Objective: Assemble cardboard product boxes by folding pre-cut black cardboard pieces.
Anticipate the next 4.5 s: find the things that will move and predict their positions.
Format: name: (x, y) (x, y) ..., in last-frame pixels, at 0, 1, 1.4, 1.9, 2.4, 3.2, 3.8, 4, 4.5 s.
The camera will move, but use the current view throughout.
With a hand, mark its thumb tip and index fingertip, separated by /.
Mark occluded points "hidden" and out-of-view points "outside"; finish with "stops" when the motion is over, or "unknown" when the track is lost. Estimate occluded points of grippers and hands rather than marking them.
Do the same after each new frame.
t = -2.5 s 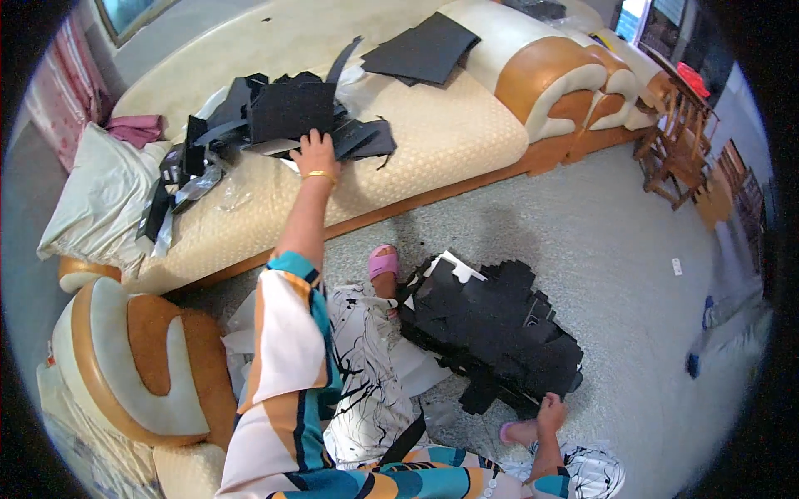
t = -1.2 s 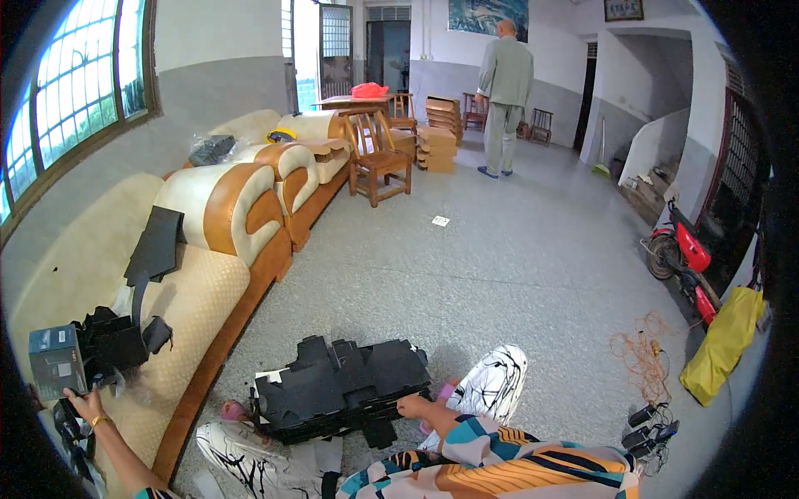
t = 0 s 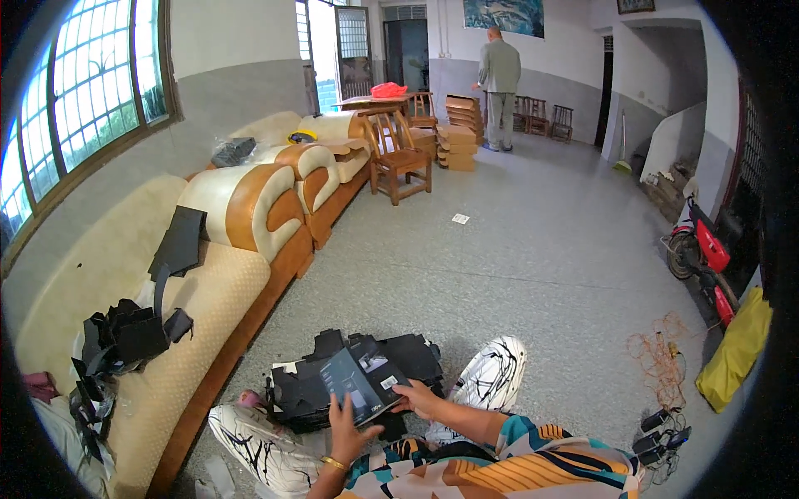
printed black cardboard sleeve with white inside: (363, 380) (350, 391) (365, 413) (374, 422) (377, 421) (368, 431) (340, 391) (345, 392) (347, 390)
left hand: (379, 426)/(344, 395) (324, 416)/(309, 399) (353, 409)/(353, 399) (367, 420)/(368, 414) (371, 419)/(369, 411) (365, 427)/(368, 419) (340, 413)/(321, 393) (336, 424)/(321, 401) (350, 406)/(339, 387)
right hand: (394, 385)/(388, 385) (381, 409)/(384, 394) (360, 438)/(351, 393) (384, 414)/(374, 407) (391, 414)/(389, 410) (378, 427)/(380, 424) (380, 403)/(381, 399) (374, 410)/(372, 399) (359, 405)/(352, 384)

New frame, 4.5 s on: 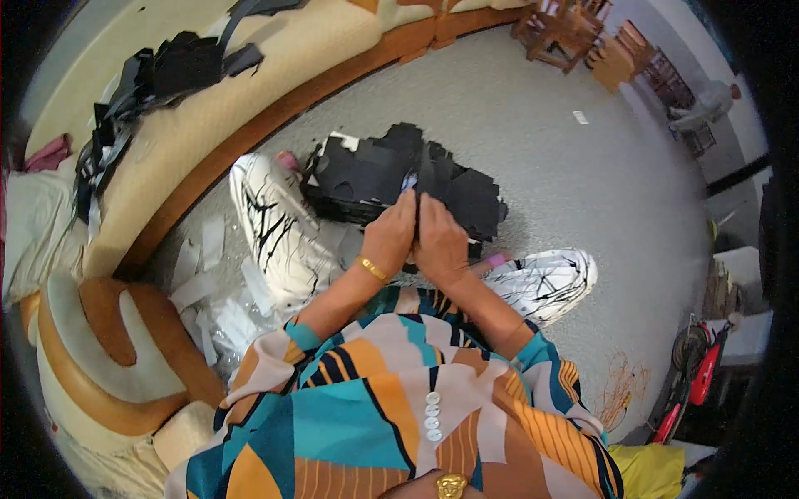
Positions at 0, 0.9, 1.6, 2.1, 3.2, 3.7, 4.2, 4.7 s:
printed black cardboard sleeve with white inside: (417, 200) (407, 215) (409, 229) (407, 227) (406, 184) (427, 173) (418, 178) (401, 192)
left hand: (408, 220)/(409, 192) (402, 237)/(412, 219) (395, 249)/(411, 236) (395, 249)/(405, 238) (356, 218)/(378, 192) (386, 205)/(394, 174) (361, 203)/(367, 170) (338, 176)/(336, 163)
right hand: (421, 224)/(428, 197) (409, 239)/(413, 230) (411, 256)/(417, 245) (411, 265)/(415, 260) (428, 243)/(432, 241) (450, 234)/(458, 197) (459, 248)/(466, 199) (447, 245)/(474, 202)

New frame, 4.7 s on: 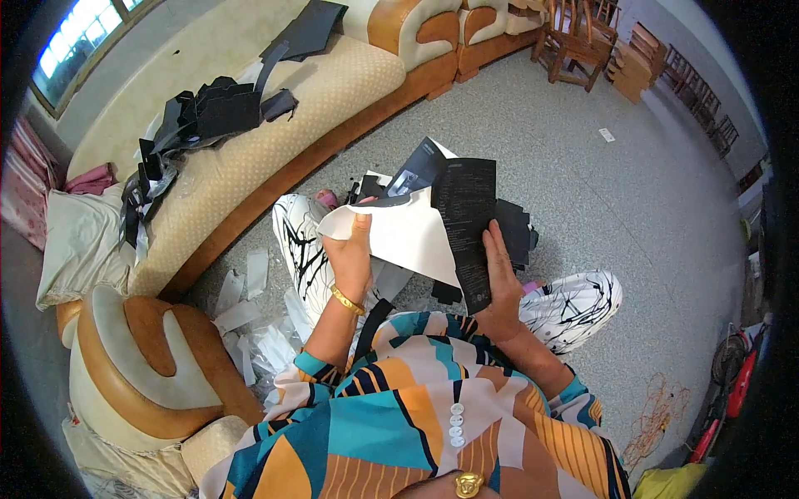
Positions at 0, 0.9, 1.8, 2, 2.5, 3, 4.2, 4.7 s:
printed black cardboard sleeve with white inside: (424, 225) (400, 205) (477, 253) (495, 249) (477, 234) (451, 218) (415, 214) (414, 225)
left hand: (369, 211)/(368, 200) (329, 215)/(330, 205) (436, 254)/(416, 252) (424, 259)/(411, 256) (416, 218)/(416, 215) (390, 212)/(378, 213) (379, 205)/(381, 184) unknown
right hand: (469, 272)/(491, 231) (531, 253)/(522, 247) (551, 220)/(550, 240) (592, 213)/(578, 224) (564, 204)/(551, 204) (509, 232)/(506, 238) (472, 226)/(479, 230) (470, 229)/(479, 233)

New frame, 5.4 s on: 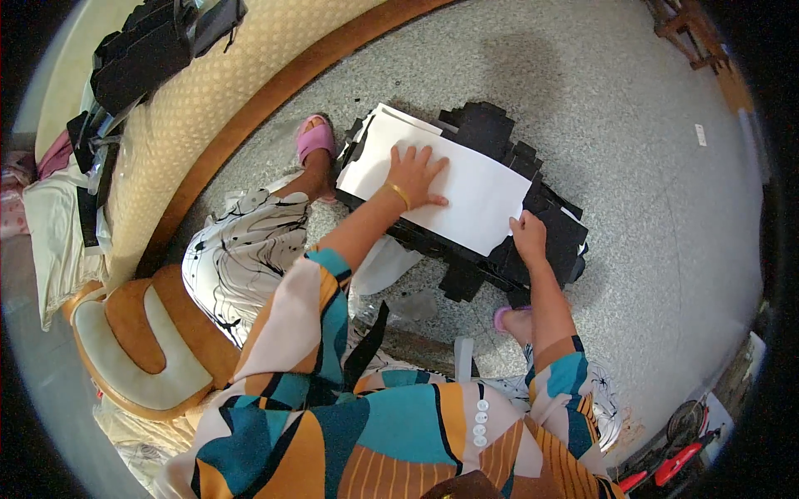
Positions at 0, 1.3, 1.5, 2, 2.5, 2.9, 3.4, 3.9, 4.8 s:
printed black cardboard sleeve with white inside: (439, 185) (437, 185) (438, 179) (427, 195) stops
black cardboard box with long flap: (140, 69) (140, 69) (140, 69) (140, 69) (130, 74) (136, 79) (95, 132) (278, 473) (302, 418)
left hand: (444, 206)/(446, 154) (429, 185)/(421, 128) (435, 180)/(413, 132) (261, 62)/(261, 66) (108, 92)/(91, 79) (148, 93)/(141, 92) (74, 142)/(76, 120) (286, 454)/(283, 453) (258, 435)/(223, 391)
right hand: (512, 221)/(522, 226) (510, 220)/(528, 223) (514, 219)/(535, 216) (536, 251)/(541, 244) (523, 291)/(522, 284) (498, 299)/(497, 293) (494, 294)/(494, 290) (350, 472)/(340, 471) (331, 416)/(321, 407)

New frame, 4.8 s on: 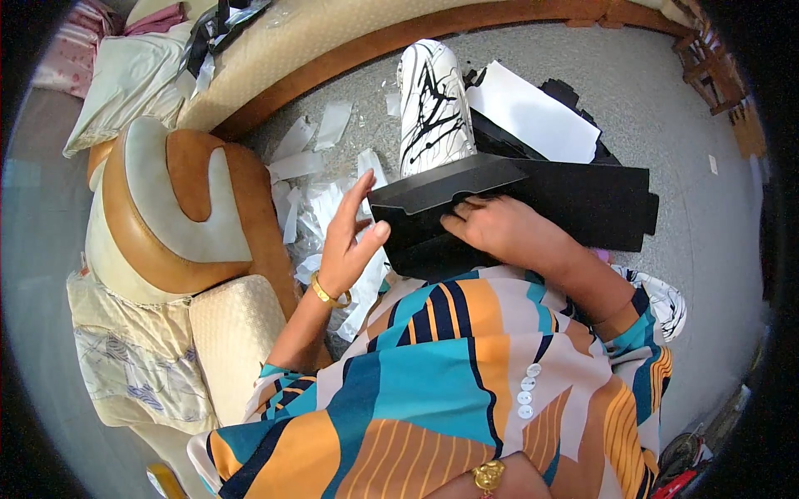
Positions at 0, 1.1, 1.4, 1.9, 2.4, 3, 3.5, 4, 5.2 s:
black cardboard box with long flap: (456, 212) (471, 185) (480, 187) (492, 184) (487, 169) (482, 167) (472, 149) (507, 142) (547, 129)
left hand: (391, 230)/(363, 172) (430, 223)/(394, 159) (416, 221)/(410, 155) (424, 207)/(425, 158) (397, 154)/(398, 148) (397, 121)/(382, 120) (403, 130)/(383, 121) (382, 136)/(383, 109) (372, 132)/(385, 109)
right hand: (472, 232)/(462, 222) (454, 208)/(466, 188) (461, 215)/(471, 195) (484, 238)/(491, 210) (553, 218)/(542, 184) (598, 179)/(603, 120) (509, 204)/(571, 127) (608, 163)/(604, 129) (676, 128)/(670, 133)

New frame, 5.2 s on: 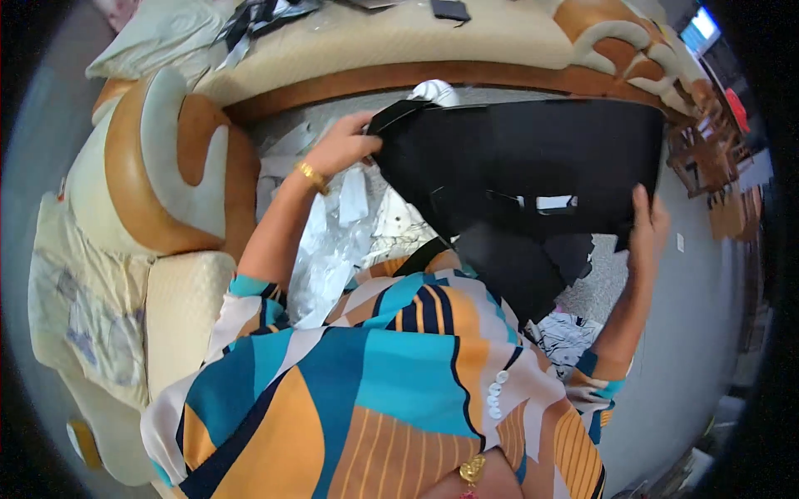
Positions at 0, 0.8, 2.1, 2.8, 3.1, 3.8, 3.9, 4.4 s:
black cardboard box with long flap: (518, 175) (453, 141) (476, 178) (478, 183) (473, 176) (488, 178) (493, 176) (497, 175)
left hand: (373, 147)/(388, 131) (359, 129)/(352, 130) (378, 163)/(378, 158) (386, 170)/(382, 172) (384, 174)/(382, 175) (397, 168)/(395, 151) (402, 168)/(398, 148) (371, 181)/(385, 154)
right hand: (632, 181)/(627, 187) (557, 363)/(558, 364) (565, 312)/(566, 299) (572, 314)/(571, 301) (589, 293)/(587, 281) (663, 258)/(660, 255) (664, 212)/(662, 204) (603, 151)/(604, 145)

